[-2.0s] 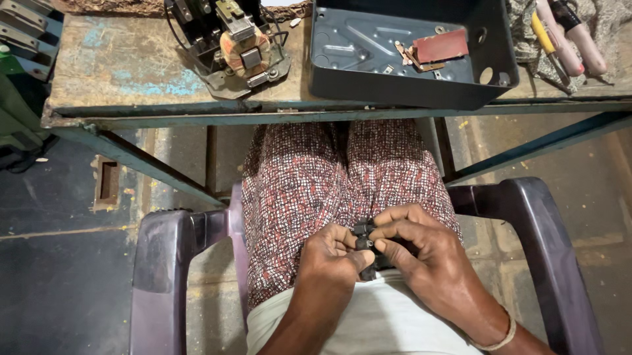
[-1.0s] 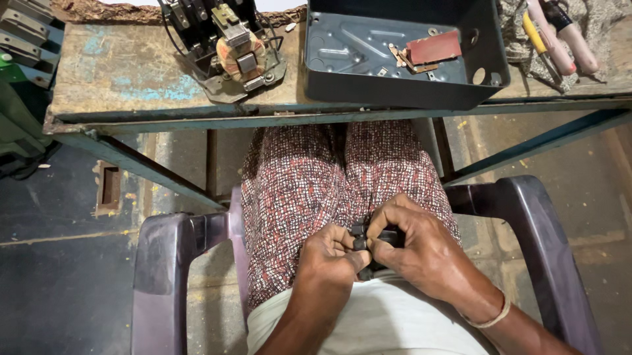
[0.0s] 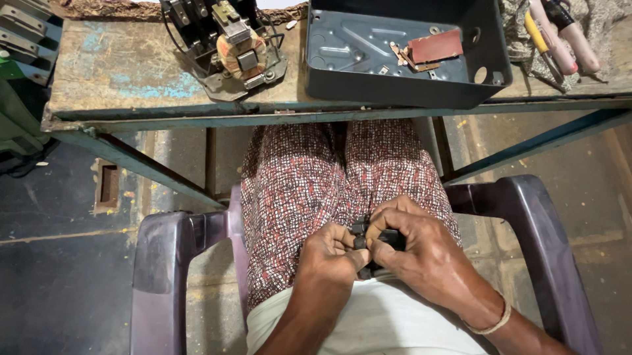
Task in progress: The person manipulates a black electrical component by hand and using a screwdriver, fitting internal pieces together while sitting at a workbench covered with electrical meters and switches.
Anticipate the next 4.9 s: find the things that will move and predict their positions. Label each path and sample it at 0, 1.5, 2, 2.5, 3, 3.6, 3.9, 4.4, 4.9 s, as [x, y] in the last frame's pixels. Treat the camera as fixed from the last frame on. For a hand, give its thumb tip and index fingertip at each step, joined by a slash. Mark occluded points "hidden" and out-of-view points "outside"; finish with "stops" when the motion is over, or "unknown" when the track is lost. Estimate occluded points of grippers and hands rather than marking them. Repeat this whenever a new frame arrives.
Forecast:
right hand: [378, 249]/[377, 249] [374, 254]/[371, 238] stops

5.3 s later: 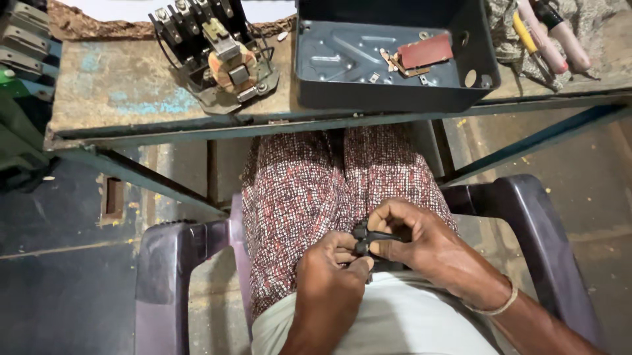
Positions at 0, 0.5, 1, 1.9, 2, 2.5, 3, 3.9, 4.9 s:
black plastic contact carrier block: [370, 248] [372, 246] [375, 247] [370, 247] [370, 247] [370, 245] [371, 246] outside outside
left hand: [368, 259]/[365, 251] [368, 259]/[367, 250] [371, 257]/[364, 249] [371, 257]/[365, 250] [370, 258]/[365, 250] [370, 256]/[366, 247] [368, 258]/[365, 247] outside outside
right hand: [372, 248]/[371, 235] [377, 247]/[379, 236] [377, 249]/[377, 239] [379, 256]/[380, 239] [380, 257]/[380, 238] [381, 254]/[379, 235] [382, 257]/[383, 240] outside outside

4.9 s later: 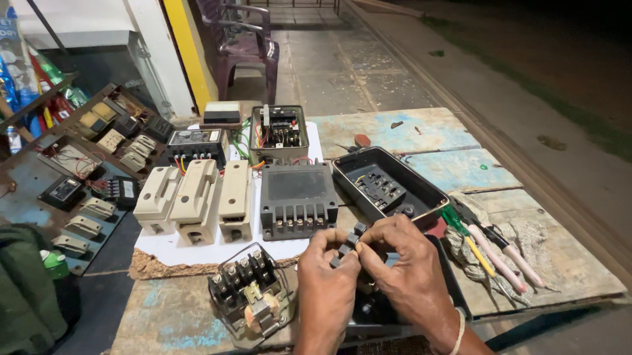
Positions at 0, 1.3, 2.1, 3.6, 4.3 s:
left hand: [358, 252]/[353, 239] [362, 256]/[357, 237] [357, 250]/[353, 232] [362, 243]/[364, 229] [366, 246]/[367, 233]
right hand: [363, 249]/[366, 241] [373, 247]/[373, 239] [409, 246]/[409, 246] [377, 240]/[374, 226] [379, 247]/[374, 232]

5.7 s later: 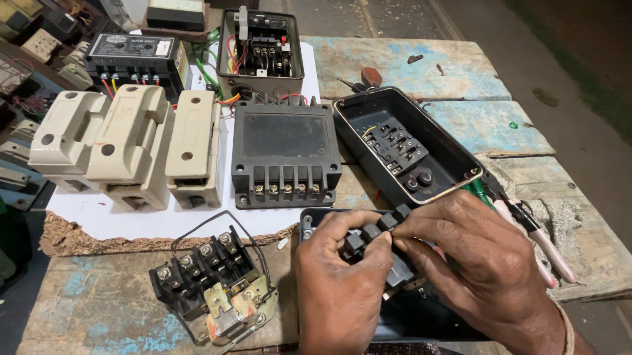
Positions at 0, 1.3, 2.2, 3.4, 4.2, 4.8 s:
right hand: [401, 248]/[402, 228] [423, 257]/[402, 230] [421, 253]/[401, 229] [417, 257]/[401, 226] [417, 283]/[404, 229] [434, 275]/[410, 225]

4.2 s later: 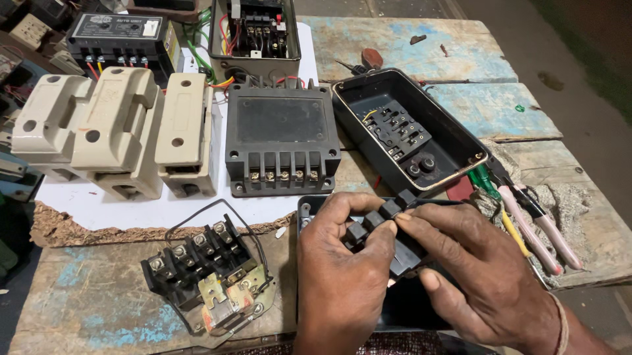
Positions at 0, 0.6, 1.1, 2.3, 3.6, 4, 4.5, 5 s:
black plastic contact carrier block: [393, 240] [394, 240] [392, 243] [394, 244] [386, 234] [385, 227] stops
screwdriver with green handle and yellow shaft: [512, 230] [512, 230] hidden hidden [519, 226] [592, 205] [519, 200] [515, 250]
left hand: [393, 226]/[391, 208] [394, 223]/[392, 207] [390, 228]/[387, 203] [392, 230]/[395, 205] [381, 210]/[383, 195] [375, 198]/[378, 189] [373, 195]/[379, 190] [371, 193]/[380, 189]
right hand: [421, 271]/[408, 216] [438, 262]/[414, 211] [410, 236]/[401, 196] [411, 230]/[400, 195] [499, 211]/[506, 191] [576, 168]/[555, 171] [556, 193]/[516, 194] [499, 238]/[491, 229]

